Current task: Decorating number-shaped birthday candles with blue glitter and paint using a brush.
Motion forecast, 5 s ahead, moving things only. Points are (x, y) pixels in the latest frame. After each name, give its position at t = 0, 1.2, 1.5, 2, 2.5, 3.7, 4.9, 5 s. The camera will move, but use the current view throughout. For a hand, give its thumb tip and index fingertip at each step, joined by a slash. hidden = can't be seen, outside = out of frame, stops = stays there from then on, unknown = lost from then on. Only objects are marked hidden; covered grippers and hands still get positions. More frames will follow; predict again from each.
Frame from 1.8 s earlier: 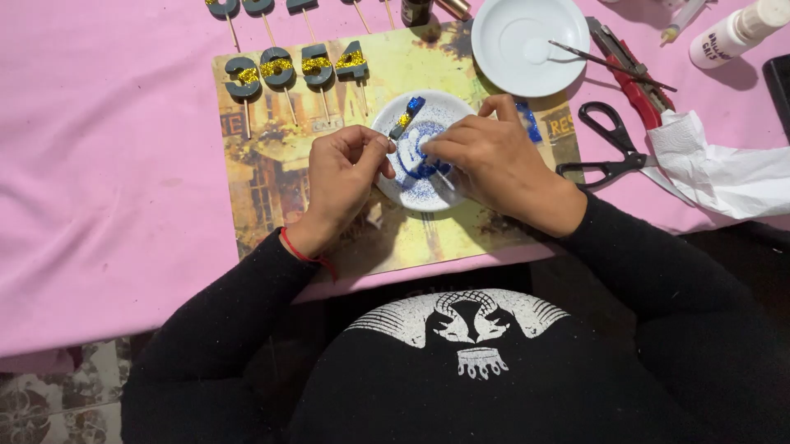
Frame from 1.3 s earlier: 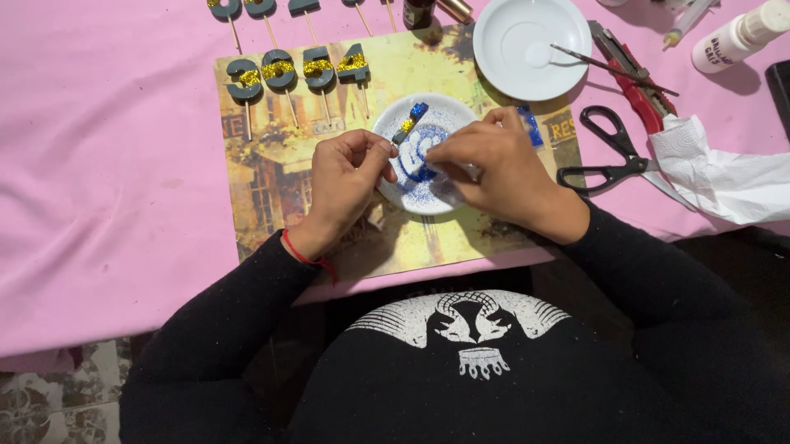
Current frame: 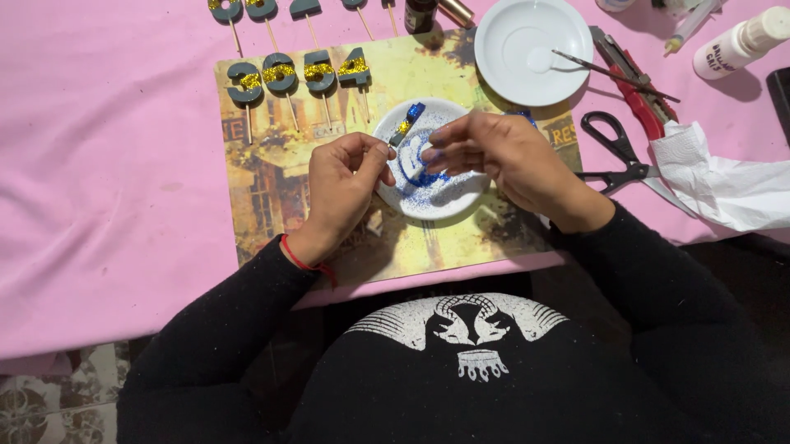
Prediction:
right hand: (470, 114)/(433, 142) (442, 155)/(431, 153) (432, 159)/(441, 160) (446, 157)/(436, 155) (449, 157)/(439, 155) (444, 164)/(436, 166) (432, 163)/(437, 159) (432, 159)/(435, 159)

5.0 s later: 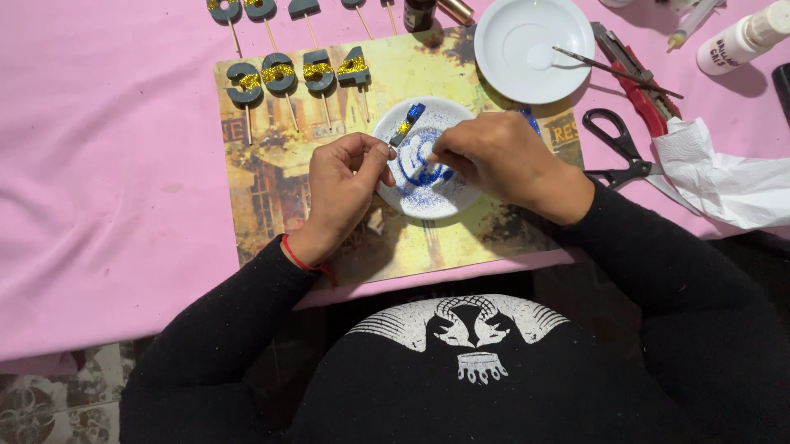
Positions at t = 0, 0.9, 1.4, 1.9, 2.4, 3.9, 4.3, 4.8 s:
glittered number candle on a stick: (404, 128) (407, 127) (423, 139) (421, 146) (415, 158) (415, 170) (415, 177) (407, 173)
thin brown paintbrush: (618, 72) (618, 72) (617, 70) (590, 83) (583, 79) hidden (565, 129) (527, 143)
left hand: (385, 147)/(397, 155) (380, 145)/(389, 161) (397, 153)/(395, 164) (397, 153)/(391, 170) (392, 151)/(387, 164) (395, 166)/(391, 181) (398, 172)/(392, 184) (400, 169)/(392, 183)
right hand: (435, 156)/(438, 156) (512, 121)/(505, 101) (598, 74)/(598, 62) (586, 43)/(605, 38) (584, 44)/(591, 25) (614, 16)/(623, 34) (520, 146)/(507, 144) (458, 167)/(456, 168)

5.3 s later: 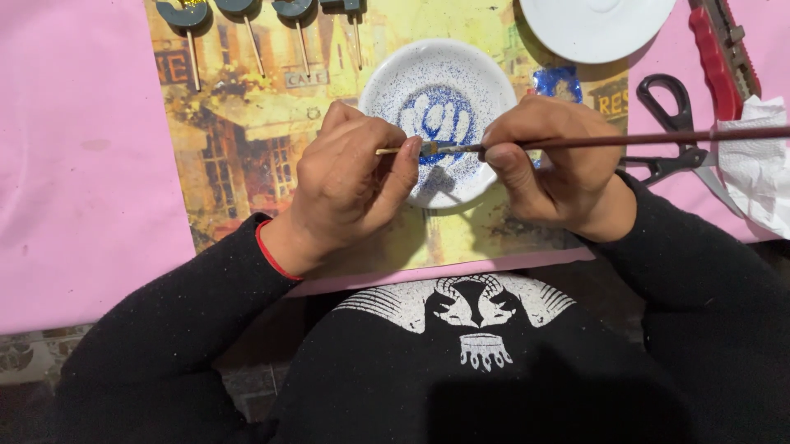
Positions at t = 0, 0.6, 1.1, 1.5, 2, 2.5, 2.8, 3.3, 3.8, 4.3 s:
thin brown paintbrush: (636, 139) (633, 89) (616, 78) (597, 73) (581, 69) (579, 74) (588, 72) (630, 86) (599, 70) (592, 67)
left hand: (419, 145)/(404, 151) (416, 146)/(407, 152) (416, 146)/(407, 152) (416, 146)/(407, 152) (414, 143)/(405, 152) (407, 128)/(394, 150) stops
right hand: (495, 146)/(487, 144) (511, 122)/(502, 123) (513, 111)/(502, 117) (519, 99)/(507, 109) (513, 93)/(500, 111) (514, 99)/(501, 113) (514, 101)/(501, 111) (507, 121)/(502, 125) (524, 90)/(514, 102) (521, 89)/(511, 105)

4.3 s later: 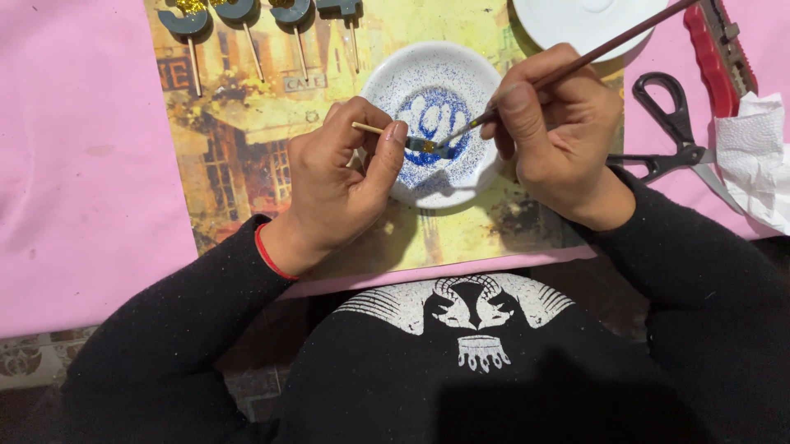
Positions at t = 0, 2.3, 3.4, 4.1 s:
thin brown paintbrush: (580, 62) hidden (613, 93) (616, 98)
right hand: (511, 85)/(502, 101) outside (478, 130)/(484, 125) (482, 129)/(487, 126)

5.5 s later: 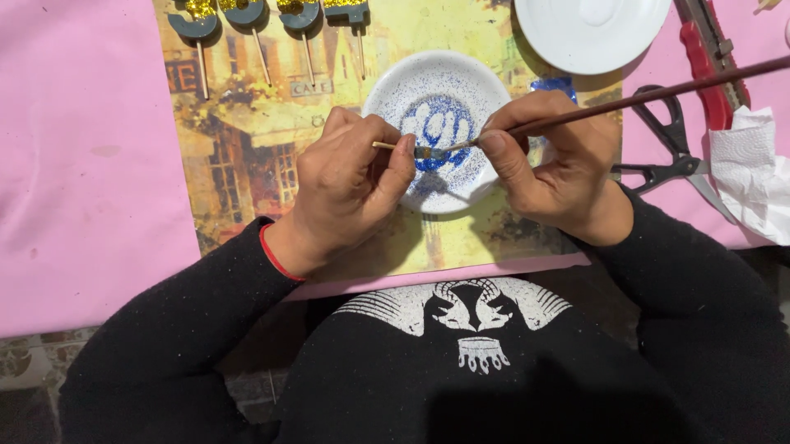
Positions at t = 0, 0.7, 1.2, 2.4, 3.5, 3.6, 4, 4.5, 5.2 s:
thin brown paintbrush: (623, 102) (630, 100) (615, 115) (630, 85) (635, 81) (667, 89) outside outside (701, 15)
right hand: (488, 130)/(493, 129) (493, 127)/(497, 123) (474, 142)/(480, 138) (497, 118)/(498, 116) (659, 66)/(635, 41) (670, 67)/(669, 20) (697, 3)/outside outside (587, 48)/(579, 34)

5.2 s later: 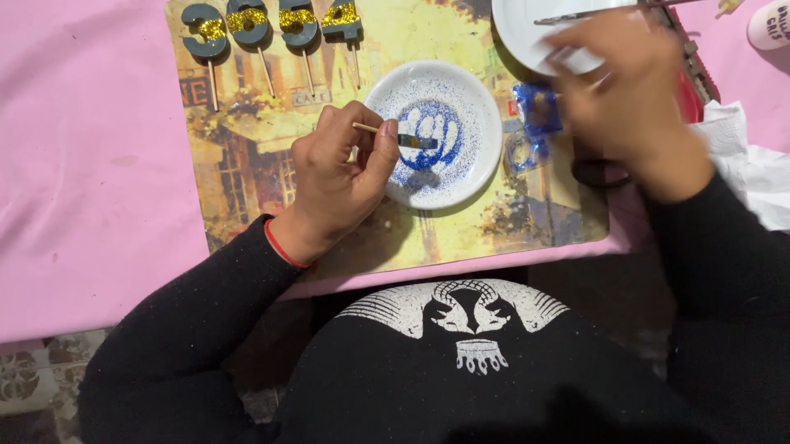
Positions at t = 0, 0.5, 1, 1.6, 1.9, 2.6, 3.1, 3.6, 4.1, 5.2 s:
left hand: (393, 125)/(383, 142) (382, 117)/(374, 137) (384, 119)/(376, 138) (383, 118)/(375, 138) (380, 114)/(372, 136) (396, 130)/(386, 149) (397, 131)/(386, 150) (395, 131)/(385, 151) stops
right hand: (550, 63)/(541, 51) (449, 180)/(426, 148) (447, 177)/(442, 156) (433, 172)/(413, 153) (422, 172)/(421, 160) (427, 125)/(439, 125) (421, 129)/(437, 131) (422, 129)/(433, 134) (427, 136)/(435, 136) (459, 148)/(455, 131)

